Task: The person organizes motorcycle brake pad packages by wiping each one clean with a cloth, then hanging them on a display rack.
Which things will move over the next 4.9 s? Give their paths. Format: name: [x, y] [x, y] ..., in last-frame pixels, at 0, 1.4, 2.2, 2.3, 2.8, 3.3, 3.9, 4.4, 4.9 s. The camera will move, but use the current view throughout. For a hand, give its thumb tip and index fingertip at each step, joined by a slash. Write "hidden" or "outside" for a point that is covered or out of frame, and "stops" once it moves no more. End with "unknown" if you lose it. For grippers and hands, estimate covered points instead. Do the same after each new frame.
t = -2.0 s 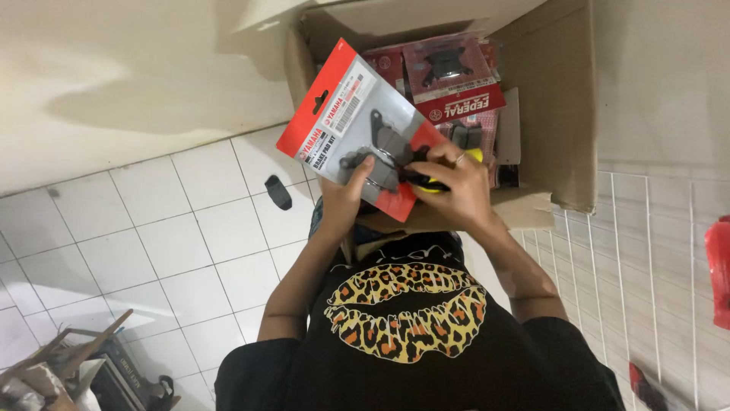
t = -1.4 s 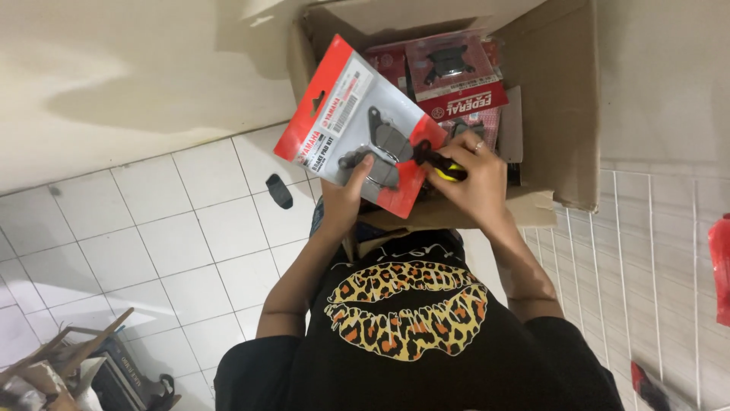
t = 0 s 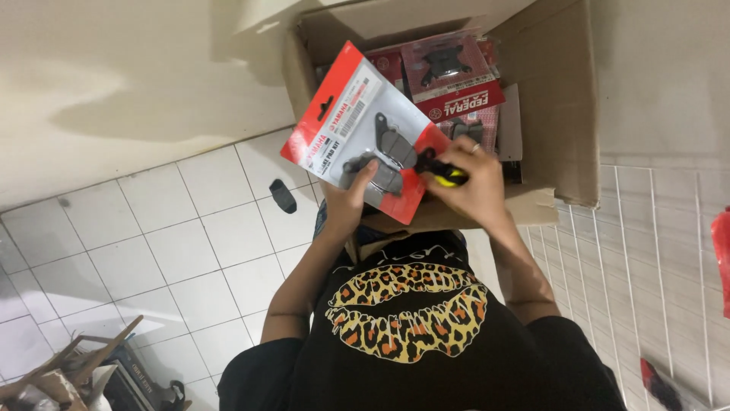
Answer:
red and gray Yamaha brake pad package: [364, 132] [381, 146] [383, 153] [388, 152] [388, 162] [393, 159] [411, 113] [383, 159] [381, 134]
yellow and black cloth: [443, 174] [426, 157] [407, 141] [418, 132] [390, 118] [405, 117] [348, 161] [380, 133] [389, 157]
left hand: [373, 166]/[366, 152] [382, 176]/[377, 158] [389, 180]/[383, 159] [389, 179]/[382, 158] [397, 183]/[393, 158] [398, 186]/[394, 159] [398, 192]/[398, 171] [394, 185]/[390, 164] [374, 171]/[383, 162]
right hand: [428, 178]/[438, 164] [407, 145]/[420, 138] [386, 135]/[397, 120] [393, 115]/[409, 102] [369, 104]/[380, 99] [378, 92]/[393, 77] [329, 158]/[340, 137] [359, 135]/[366, 120] [373, 158]/[378, 135]

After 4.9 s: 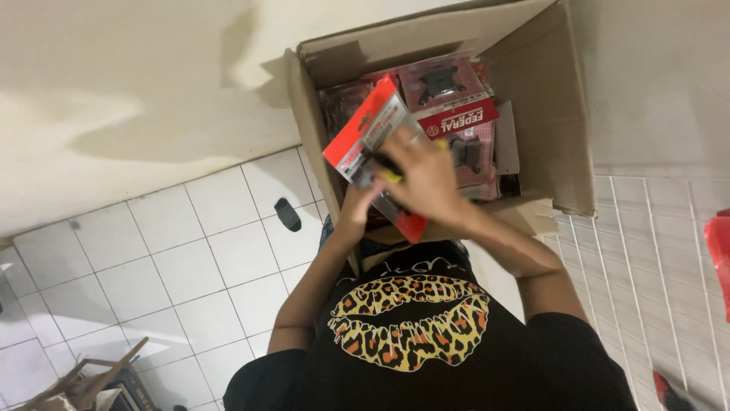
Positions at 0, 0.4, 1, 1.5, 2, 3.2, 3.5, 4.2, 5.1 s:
red and gray Yamaha brake pad package: [382, 148] [368, 132] [388, 146] [378, 151] [389, 178] [392, 140] [385, 153] [343, 139] [339, 131]
yellow and black cloth: [389, 170] [414, 190] [398, 190] [404, 139] [364, 136] [419, 166] [438, 166] [421, 186] [425, 147]
left hand: [376, 184]/[384, 175] [333, 164]/[351, 146] [363, 169]/[375, 181] [350, 163]/[365, 147] [389, 188]/[386, 167] [369, 181]/[376, 171] [360, 186]/[368, 185] [327, 164]/[354, 145] [311, 154]/[347, 137]
right hand: [375, 172]/[378, 150] [384, 206]/[389, 195] [382, 186]/[395, 176] [384, 129]/[404, 117] [354, 110]/[363, 110] [377, 197]/[387, 181] [430, 133]/[435, 110] [371, 212]/[378, 203] [440, 153]/[450, 118]

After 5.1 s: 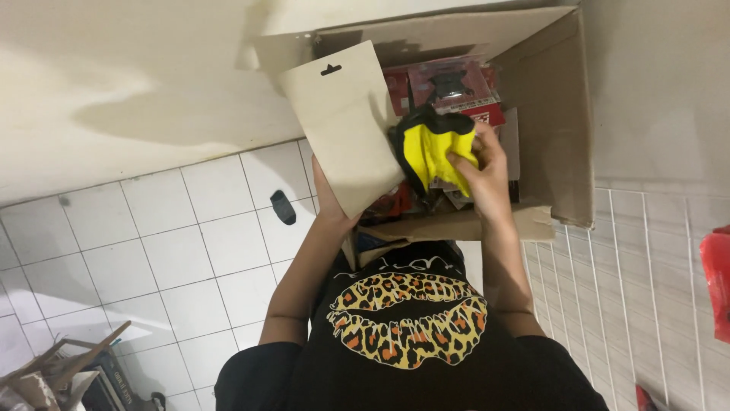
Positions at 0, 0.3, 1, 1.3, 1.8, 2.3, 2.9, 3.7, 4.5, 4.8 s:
red and gray Yamaha brake pad package: [348, 128] [350, 128] [348, 129] [344, 115] [354, 118] [339, 125] [335, 115] [341, 115] [341, 97] [353, 95]
yellow and black cloth: [435, 151] [416, 147] [422, 136] [363, 167] [353, 166] [417, 134] [420, 159] [411, 165] [408, 158] [399, 167]
left hand: [318, 150]/[355, 135] [322, 146]/[359, 126] [322, 148]/[357, 132] [313, 150]/[352, 138] [329, 147]/[359, 139] [304, 148]/[345, 123] [299, 148]/[332, 119] [305, 124]/[337, 90] [304, 123]/[338, 98] [315, 122]/[348, 98]
right hand: [449, 158]/[462, 123] [414, 167]/[419, 137] [406, 173]/[415, 134] [366, 219]/[351, 183] [353, 159]/[361, 127] [406, 149]/[422, 117] [410, 166]/[421, 132] [404, 176]/[415, 141] [401, 166]/[413, 133] [395, 172]/[405, 141]

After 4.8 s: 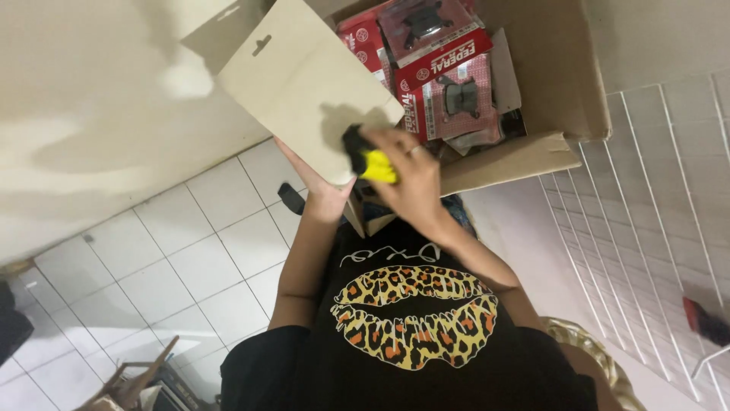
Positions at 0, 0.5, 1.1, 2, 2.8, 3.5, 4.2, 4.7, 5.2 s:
red and gray Yamaha brake pad package: [310, 89] [313, 73] [417, 51] [582, 128] [544, 190] [585, 160] outside [593, 305] outside
yellow and black cloth: [370, 159] [380, 161] [440, 160] [665, 189] [681, 190] [697, 174] outside stops
left hand: [276, 128]/[307, 94] [296, 116]/[325, 99] [365, 79]/[408, 66] [564, 88]/[596, 117] [551, 138]/[552, 176] [593, 117]/[593, 137] [652, 307]/[719, 202] [612, 267]/[610, 239] [669, 370]/[708, 371]
right hand: [368, 164]/[368, 130] [361, 175]/[366, 134] [405, 164]/[424, 132] [613, 187]/[677, 169] [608, 192]/[661, 168] [625, 186]/[688, 166] [639, 328]/outside [623, 346]/[612, 329] outside/[693, 407]

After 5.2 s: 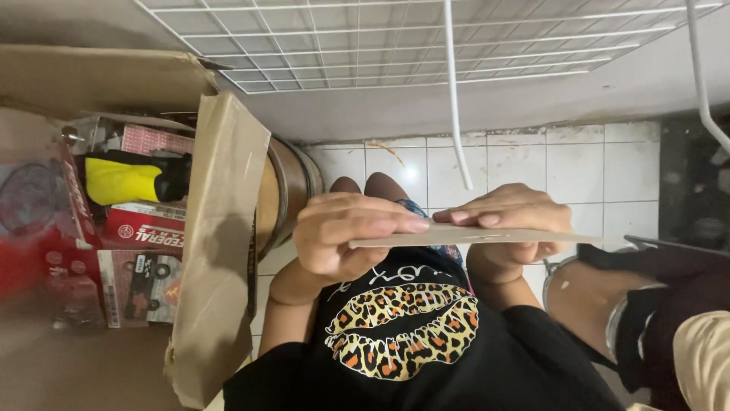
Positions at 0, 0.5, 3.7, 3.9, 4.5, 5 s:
red and gray Yamaha brake pad package: [468, 236] [448, 179] outside outside outside outside
left hand: [392, 255]/[400, 227] [377, 183]/[364, 169] outside outside outside outside
right hand: [538, 239]/[484, 218] [520, 178]/[500, 159] unknown

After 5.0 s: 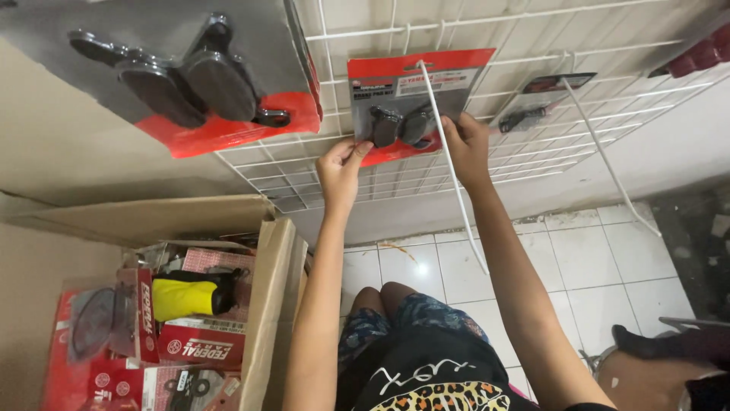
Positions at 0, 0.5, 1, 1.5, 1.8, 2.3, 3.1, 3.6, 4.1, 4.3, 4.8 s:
red and gray Yamaha brake pad package: [411, 110] [425, 100] [423, 103] [416, 131] [416, 131] [416, 131] [416, 131] [416, 131] [407, 104] [415, 106] [413, 144]
yellow and black cloth: [192, 296] [192, 296] [192, 296] [192, 296] [192, 296] [199, 296] [240, 285] [491, 212] [474, 130] [465, 140] [466, 159]
left hand: [368, 143]/[366, 141] [376, 147]/[376, 147] [376, 151]/[379, 149] [346, 238]/[354, 237] [230, 403]/[253, 363] outside/[100, 395] outside/[122, 402] [240, 297]/[253, 272] [368, 152]/[354, 120] [378, 142]/[366, 131] [372, 137]/[368, 135]
right hand: [442, 117]/[443, 128] [438, 138]/[434, 141] [440, 143]/[429, 143] [399, 201]/[391, 203] [274, 231]/[283, 252] [191, 305]/[190, 284] [214, 247]/[209, 271] [522, 184]/[525, 174] [487, 87]/[494, 73] [476, 94]/[477, 90] [477, 116]/[476, 120]

